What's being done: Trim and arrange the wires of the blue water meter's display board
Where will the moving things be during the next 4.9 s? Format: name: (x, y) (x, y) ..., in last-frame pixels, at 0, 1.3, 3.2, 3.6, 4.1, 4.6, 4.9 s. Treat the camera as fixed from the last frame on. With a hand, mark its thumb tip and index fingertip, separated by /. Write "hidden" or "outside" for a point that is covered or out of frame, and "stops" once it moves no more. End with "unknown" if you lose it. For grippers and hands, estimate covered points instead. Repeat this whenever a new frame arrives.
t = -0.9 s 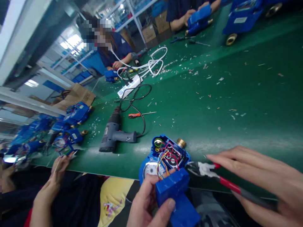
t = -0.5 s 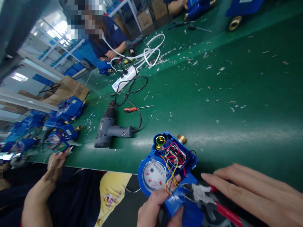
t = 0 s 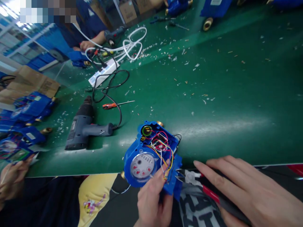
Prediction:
red-handled wire cutters: (207, 188) hidden (219, 169) (213, 187) (203, 195) (205, 194) (211, 186)
left hand: (169, 184)/(171, 176) (165, 180)/(165, 178) (165, 180)/(163, 171) (166, 181)/(165, 170) (165, 182)/(165, 178) (166, 181)/(167, 177) (166, 181)/(167, 177)

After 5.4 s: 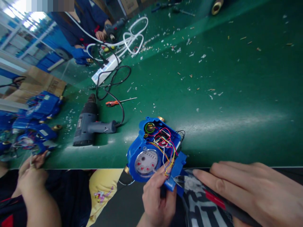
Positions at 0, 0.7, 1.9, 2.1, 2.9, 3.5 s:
red-handled wire cutters: (210, 194) (207, 188) (202, 183) (235, 148) (231, 150) (213, 180)
display board in blue cover: (177, 173) (177, 174) (177, 176) (176, 179) (178, 191) (173, 189)
left hand: (167, 180)/(170, 175) (170, 180)/(171, 172) (168, 180)/(168, 173) (167, 184)/(167, 178) (166, 185)/(160, 174) outside/(152, 151)
right hand: (237, 198)/(198, 177) (231, 189)/(190, 168) (219, 183)/(190, 168) (230, 160)/(213, 140) (227, 156)/(210, 135) (226, 175)/(193, 163)

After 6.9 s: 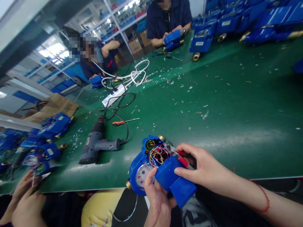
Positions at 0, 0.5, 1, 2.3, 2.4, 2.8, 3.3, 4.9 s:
red-handled wire cutters: (182, 159) (192, 177) (224, 163) (217, 190) (218, 190) (217, 185) (242, 150) (234, 144)
display board in blue cover: (174, 180) (189, 179) (189, 168) (188, 168) (188, 168) (188, 167) (189, 172) (191, 174)
right hand: (176, 168)/(176, 160) (189, 175)/(186, 173) (222, 177)/(211, 143) (235, 195)/(206, 179) (233, 192)/(205, 177) (233, 189)/(203, 174) (260, 157)/(232, 132) (228, 155)/(214, 137)

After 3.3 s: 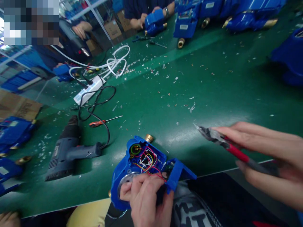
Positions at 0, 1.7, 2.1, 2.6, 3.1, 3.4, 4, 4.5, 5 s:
red-handled wire cutters: (233, 148) (224, 140) (209, 179) (205, 184) (224, 144) (206, 172) (201, 182) (198, 183) (201, 174)
display board in blue cover: (178, 175) (181, 176) (177, 174) (176, 175) (180, 182) (177, 185) (177, 182) (176, 183) (177, 188)
left hand: (161, 180)/(166, 184) (161, 181)/(166, 183) (162, 181)/(163, 179) (160, 182)/(167, 181) (157, 184)/(167, 185) (159, 184)/(161, 183) (157, 185)/(163, 183) (156, 186)/(162, 176) (155, 185)/(162, 178)
right hand: (250, 154)/(223, 128) (217, 152)/(203, 133) (219, 178)/(190, 162) (215, 183)/(186, 168) (217, 157)/(198, 146) (211, 173)/(187, 158) (209, 176)/(183, 168) (205, 177)/(182, 171) (204, 166)/(184, 164)

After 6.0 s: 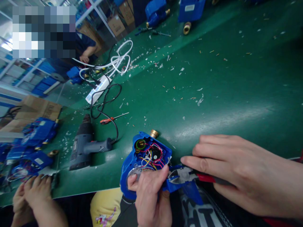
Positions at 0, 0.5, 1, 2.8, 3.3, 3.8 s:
red-handled wire cutters: (201, 175) (206, 155) (194, 157) (115, 159) stops
blue water meter body: (145, 163) (145, 163) (145, 163) (132, 173) (127, 173) (144, 165)
display board in blue cover: (182, 182) (182, 182) (182, 181) (177, 189) (168, 182) (183, 155)
left hand: (161, 179)/(168, 167) (162, 180)/(170, 171) (169, 181)/(158, 178) (167, 181)/(171, 170) (152, 172)/(143, 152) (149, 171)/(139, 158)
right hand: (207, 170)/(186, 167) (209, 153)/(185, 147) (186, 159)/(194, 167) (100, 141)/(99, 139) (169, 203)/(159, 156) (179, 145)/(176, 148)

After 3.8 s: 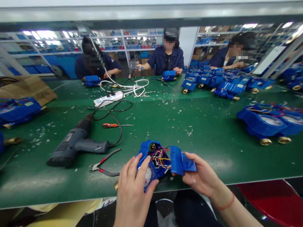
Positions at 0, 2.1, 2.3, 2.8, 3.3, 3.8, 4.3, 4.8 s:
blue water meter body: (148, 166) (144, 158) (144, 158) (145, 162) stops
display board in blue cover: (180, 161) (169, 173) (170, 172) (161, 192) (159, 193) (161, 193) (159, 196) (160, 194)
left hand: (148, 176)/(148, 157) (152, 194)/(157, 187) (158, 189)/(164, 187) (160, 181)/(159, 170) (160, 184)/(160, 179) (161, 184)/(161, 176) (159, 189)/(157, 177) (152, 179)/(156, 186)
right hand: (180, 153)/(176, 157) (172, 166)/(165, 160) (169, 169)/(165, 163) (164, 182)/(158, 179) (167, 171)/(169, 175) (151, 175)/(155, 176) (149, 172)/(153, 176) (141, 169)/(134, 150)

